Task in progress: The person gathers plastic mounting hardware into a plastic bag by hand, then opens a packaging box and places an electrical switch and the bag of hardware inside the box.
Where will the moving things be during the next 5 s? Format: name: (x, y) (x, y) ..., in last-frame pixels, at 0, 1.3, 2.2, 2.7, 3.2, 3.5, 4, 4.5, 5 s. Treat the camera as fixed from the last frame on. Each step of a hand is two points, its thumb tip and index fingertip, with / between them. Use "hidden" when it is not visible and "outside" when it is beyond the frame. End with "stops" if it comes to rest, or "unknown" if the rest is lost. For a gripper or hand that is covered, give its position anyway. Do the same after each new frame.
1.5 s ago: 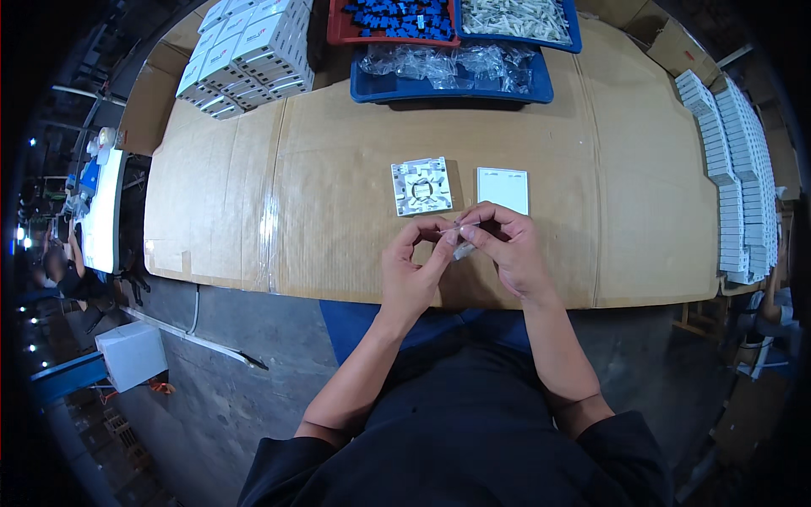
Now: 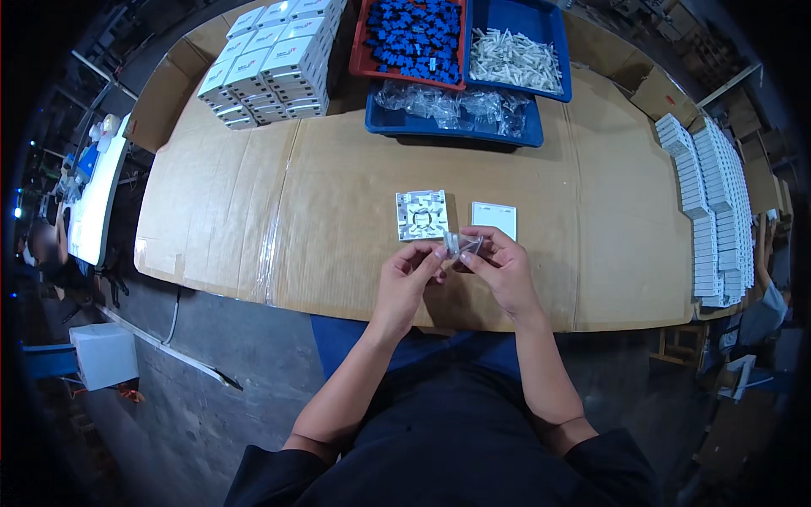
small clear plastic bag of hardware: (461, 247) (434, 252) (432, 238) (424, 221) stops
left hand: (442, 254)/(444, 250) (425, 253)/(422, 242) (422, 249)/(421, 232) (412, 223)/(412, 214) (412, 246)/(410, 228) (410, 256)/(409, 231) (416, 259)/(416, 235) (417, 266)/(418, 238) (432, 258)/(407, 210)
right hand: (464, 257)/(461, 230) (446, 258)/(443, 244) (449, 244)/(446, 229) (443, 220)/(440, 209) (443, 228)/(447, 225) (442, 230)/(447, 228) (452, 234)/(454, 235) (444, 198)/(445, 198) (394, 3)/(394, 1)

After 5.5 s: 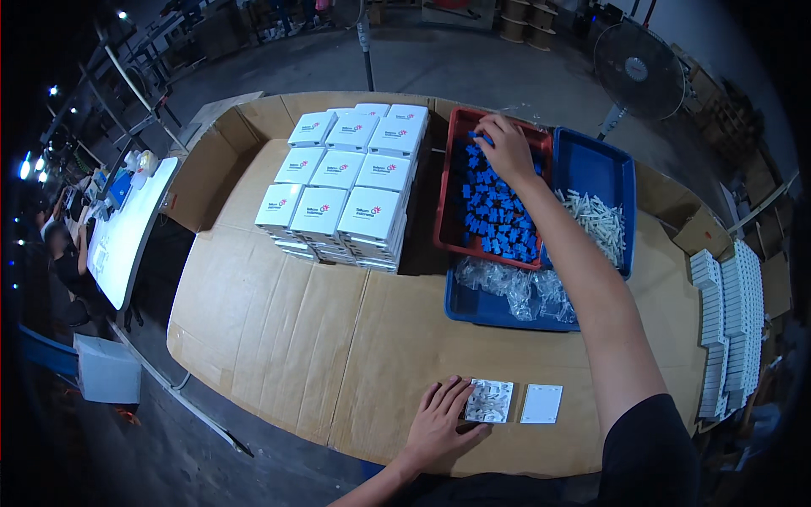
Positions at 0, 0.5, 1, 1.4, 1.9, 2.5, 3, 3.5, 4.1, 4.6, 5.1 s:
white square plastic box base: (489, 401) (489, 401) (489, 401) (489, 401) (489, 401) (489, 401) (489, 401) (489, 401) (489, 401) (490, 409) (486, 422)
white square plastic lid: (542, 404) (542, 404) (542, 404) (542, 404) (542, 404) (542, 404) (542, 404) (542, 404) (539, 401) (557, 387) (552, 381)
small blue connector: (479, 136) (596, 276) (642, 388) (546, 371) (508, 384) (478, 382) (476, 384) (479, 379) (476, 378) (481, 383) (485, 402)
right hand: (476, 143)/(479, 135) (583, 276)/(600, 282) (626, 373)/(646, 389) (556, 371)/(551, 358) (498, 387)/(499, 371) (479, 387)/(479, 372) (478, 389)/(481, 375) (479, 397)/(479, 377) (541, 423)/(546, 395) (569, 391)/(565, 384) (540, 388)/(563, 363)

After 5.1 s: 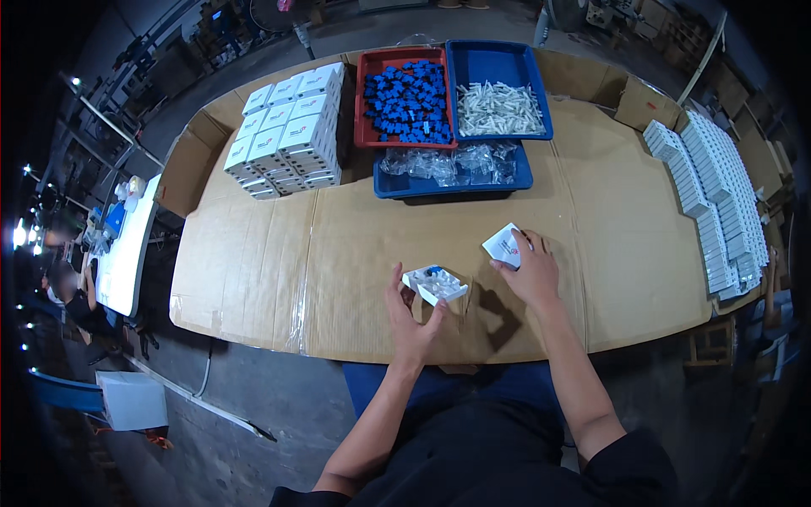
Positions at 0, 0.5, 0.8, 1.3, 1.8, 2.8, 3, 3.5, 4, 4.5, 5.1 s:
small clear plastic bag of hardware: (436, 284) (438, 306) (452, 310) (453, 310) (453, 312) (444, 316) (446, 316) (452, 322) (455, 327) hidden hidden
white square plastic box base: (435, 285) (441, 307) (454, 312) (455, 312) (456, 314) (452, 319) (453, 319) (457, 325) (458, 330) (455, 337) (451, 318)
white square plastic lid: (506, 246) (508, 259) (490, 267) (465, 280) (457, 288) (447, 301) (447, 301) (452, 306) (450, 310) (456, 327) (456, 317)
small blue connector: (433, 270) (465, 319) (478, 322) (479, 321) (479, 322) (473, 326) (475, 325) (479, 331) (481, 335) hidden hidden
left hand: (442, 302)/(399, 266) (406, 286)/(454, 273) (417, 288)/(465, 281) (423, 289)/(469, 285) (423, 291)/(466, 288) (420, 296)/(459, 292) (425, 294)/(462, 292) (427, 302)/(466, 299) (425, 306)/(461, 300) (422, 308)/(458, 306) (457, 317)/(458, 295)
right hand: (501, 261)/(517, 231) (537, 250)/(497, 226) (511, 245)/(473, 239) (475, 270)/(450, 263) (461, 291)/(442, 275) (444, 300)/(431, 295) (443, 299)/(430, 297) (445, 301)/(438, 312) (454, 310)/(437, 303) (457, 340)/(439, 306) (461, 329)/(469, 273)

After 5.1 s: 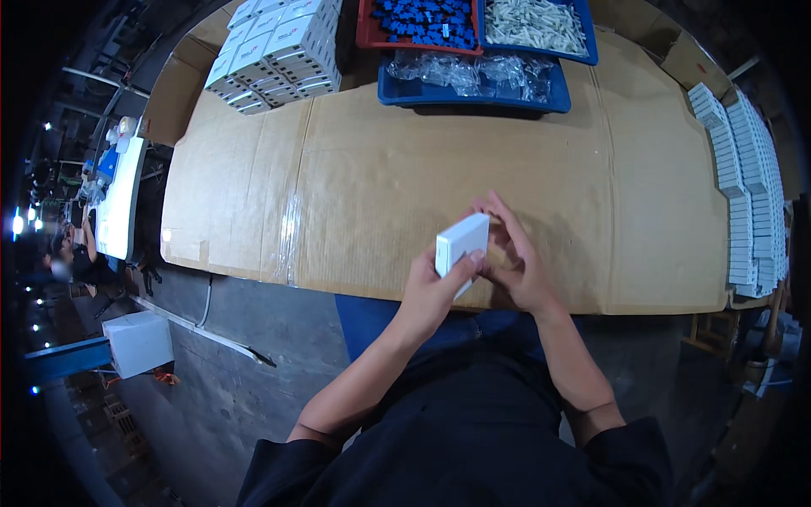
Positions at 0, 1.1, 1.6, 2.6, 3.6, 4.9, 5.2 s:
white square plastic box base: (460, 252) (489, 218) (475, 245) (475, 250) (478, 248) (474, 254) (461, 256)
white square plastic lid: (466, 255) (486, 230) (476, 262) (475, 264) (478, 263) (474, 264) (461, 267)
small blue connector: hidden (471, 204) (446, 255) (446, 253) (451, 252) hidden hidden
left hand: (467, 253)/(470, 226) (467, 239)/(457, 208) (460, 269)/(458, 239) (464, 273)/(459, 240) (466, 271)/(464, 240) (470, 269)/(468, 242) (471, 274)/(458, 240)
right hand: (470, 268)/(485, 200) (500, 236)/(507, 185) (490, 275)/(489, 232) (485, 275)/(491, 240) (489, 273)/(494, 239) (477, 271)/(481, 241) (479, 271)/(486, 244)

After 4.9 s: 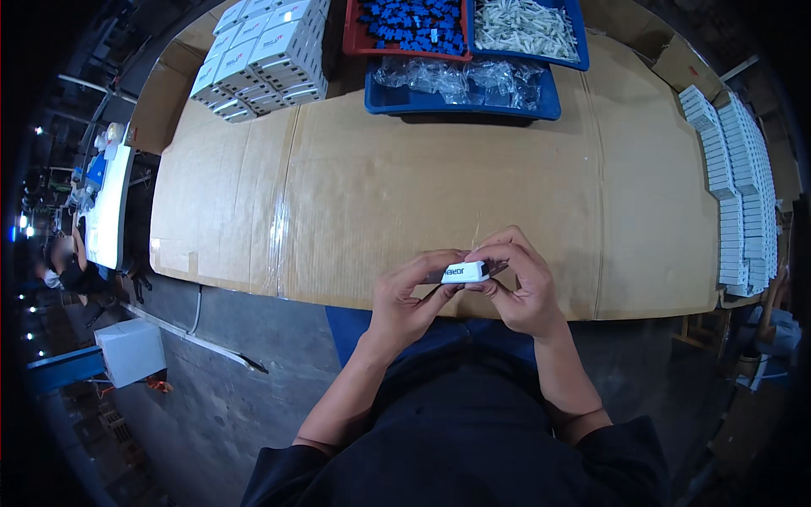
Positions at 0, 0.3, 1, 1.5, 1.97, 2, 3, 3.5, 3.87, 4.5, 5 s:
white square plastic box base: (465, 269) (452, 271) (448, 264) (464, 240) (456, 264) (457, 264) (451, 251) (452, 246) (452, 256) (463, 278) (470, 280)
white square plastic lid: (465, 279) (452, 283) (448, 277) (462, 253) (456, 274) (457, 274) (453, 261) (454, 257) (454, 268) (463, 289) (474, 288)
small blue connector: hidden hidden hidden hidden hidden hidden hidden hidden (424, 260) (440, 282) (485, 284)
left hand: (461, 283)/(459, 257) (462, 289)/(449, 256) (452, 287)/(440, 254) (446, 273)/(427, 236) (454, 282)/(452, 260) (454, 283)/(451, 260) (448, 273)/(443, 249) (445, 263)/(437, 235) (454, 272)/(447, 246) (443, 291)/(442, 272) (437, 265)/(475, 290)
right hand: (468, 286)/(472, 256) (470, 287)/(477, 260) (464, 288)/(466, 260) (479, 265)/(490, 221) (466, 279)/(470, 257) (467, 278)/(470, 258) (463, 271)/(464, 238) (469, 273)/(465, 244) (469, 279)/(465, 254) (478, 286)/(472, 269) (492, 285)/(481, 248)

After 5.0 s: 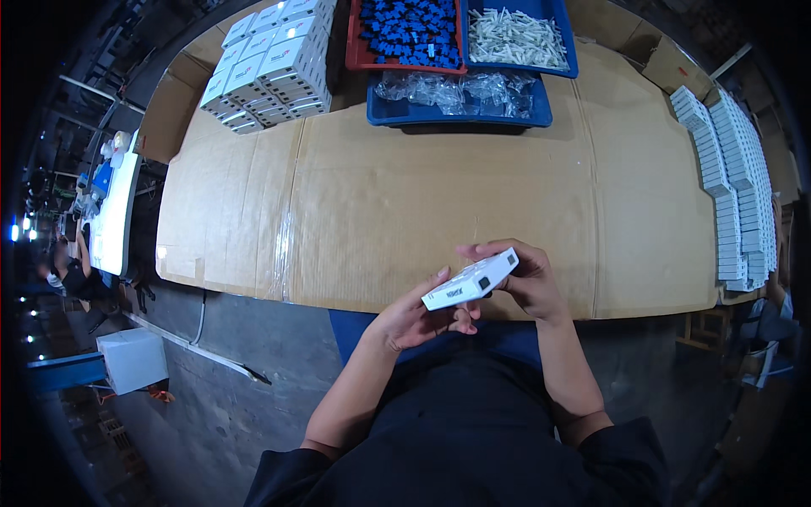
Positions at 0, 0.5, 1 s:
white square plastic box base: (470, 279) (441, 231) (452, 242)
white square plastic lid: (474, 286) (450, 232) (460, 249)
small blue connector: (484, 283) (483, 246) (481, 210)
left hand: (438, 266)/(475, 290) (418, 249)/(440, 248) (448, 273)/(440, 258)
right hand: (491, 283)/(479, 248) (492, 259)/(484, 231) (468, 288)/(482, 230)

